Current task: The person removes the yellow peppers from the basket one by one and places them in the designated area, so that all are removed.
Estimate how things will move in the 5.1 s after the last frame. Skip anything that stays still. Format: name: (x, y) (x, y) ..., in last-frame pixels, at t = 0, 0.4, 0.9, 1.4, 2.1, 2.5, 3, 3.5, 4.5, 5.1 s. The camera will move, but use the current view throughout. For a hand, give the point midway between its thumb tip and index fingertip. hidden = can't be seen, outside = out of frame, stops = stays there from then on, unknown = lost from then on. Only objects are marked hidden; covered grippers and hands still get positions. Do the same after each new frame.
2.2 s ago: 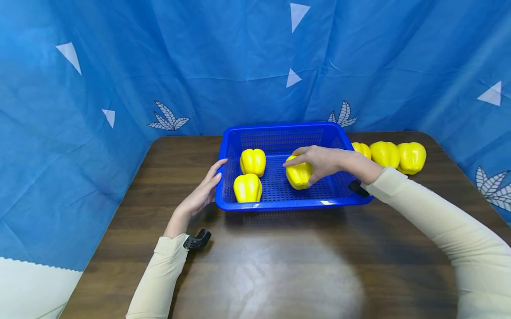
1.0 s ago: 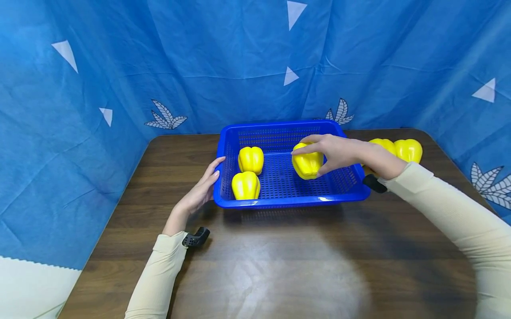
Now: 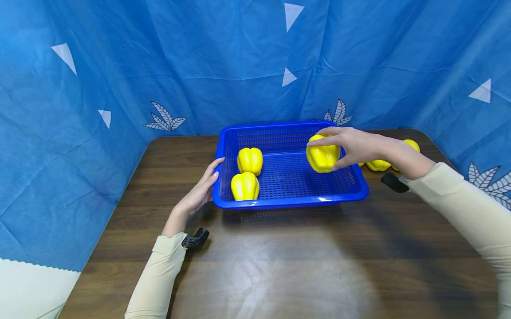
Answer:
yellow bell pepper: (323, 153) (332, 150) (344, 145) (356, 143) (371, 141) (380, 144) (379, 157) (372, 174) (368, 181) (367, 182)
right hand: (323, 158) (333, 154) (345, 149) (357, 148) (374, 145) (382, 148) (381, 161) (372, 178) stops

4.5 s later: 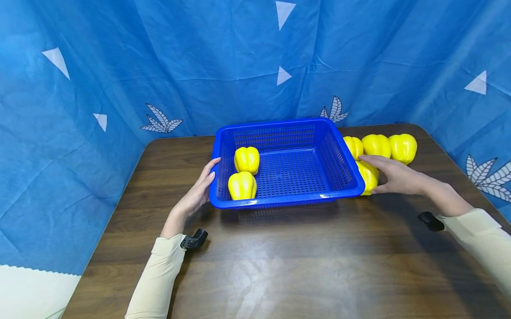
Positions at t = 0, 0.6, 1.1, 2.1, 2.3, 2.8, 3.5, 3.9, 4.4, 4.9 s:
right hand: (368, 177) (369, 178) (367, 177) (365, 177) (365, 177) (366, 176) (367, 177) (370, 176) (375, 170) (376, 157)

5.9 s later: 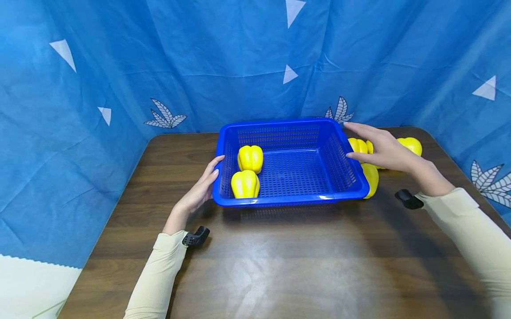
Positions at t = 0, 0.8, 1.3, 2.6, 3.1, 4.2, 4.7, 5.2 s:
right hand: (348, 140) (321, 135) (313, 131) (277, 141) (269, 150) (258, 159) (252, 158) (251, 158)

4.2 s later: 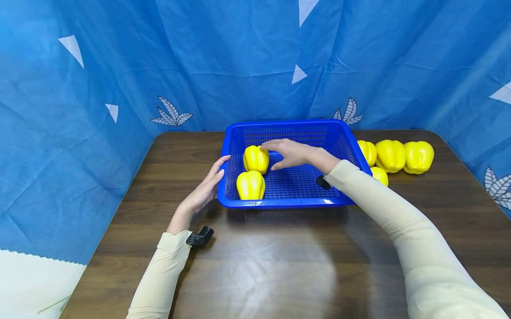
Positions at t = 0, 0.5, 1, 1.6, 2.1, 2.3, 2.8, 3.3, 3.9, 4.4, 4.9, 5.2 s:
yellow bell pepper: (256, 159) (256, 159) (255, 158) (255, 159) (257, 160) (257, 159) (263, 151) (268, 149) (280, 147) (292, 147) (301, 145) (305, 145)
right hand: (265, 159) (259, 158) (258, 159) (256, 159) (255, 160) (255, 160) (261, 152) (266, 148) (279, 147) (292, 146) (302, 145) (308, 144)

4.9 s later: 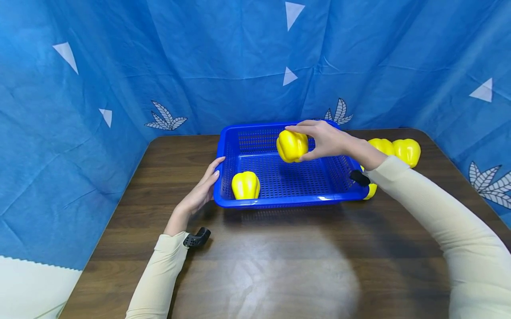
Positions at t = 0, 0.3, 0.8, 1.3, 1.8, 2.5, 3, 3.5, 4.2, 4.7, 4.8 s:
yellow bell pepper: (292, 145) (296, 145) (304, 144) (313, 141) (321, 140) (336, 137) (351, 138) (363, 139) (379, 146) (388, 151) (390, 152)
right hand: (294, 145) (299, 144) (308, 142) (317, 140) (325, 137) (342, 135) (358, 135) (371, 137) (386, 144) (395, 150) (398, 150)

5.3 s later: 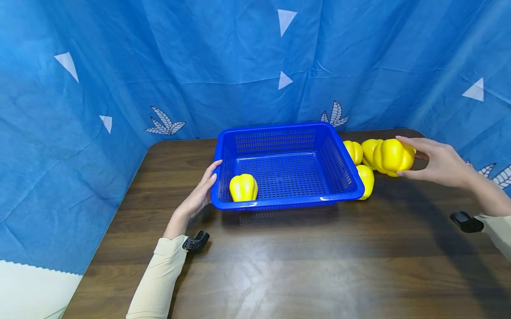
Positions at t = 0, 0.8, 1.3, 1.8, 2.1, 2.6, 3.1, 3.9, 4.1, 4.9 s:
yellow bell pepper: (394, 157) (394, 173) (391, 178) stops
right hand: (400, 156) (401, 173) (397, 179) stops

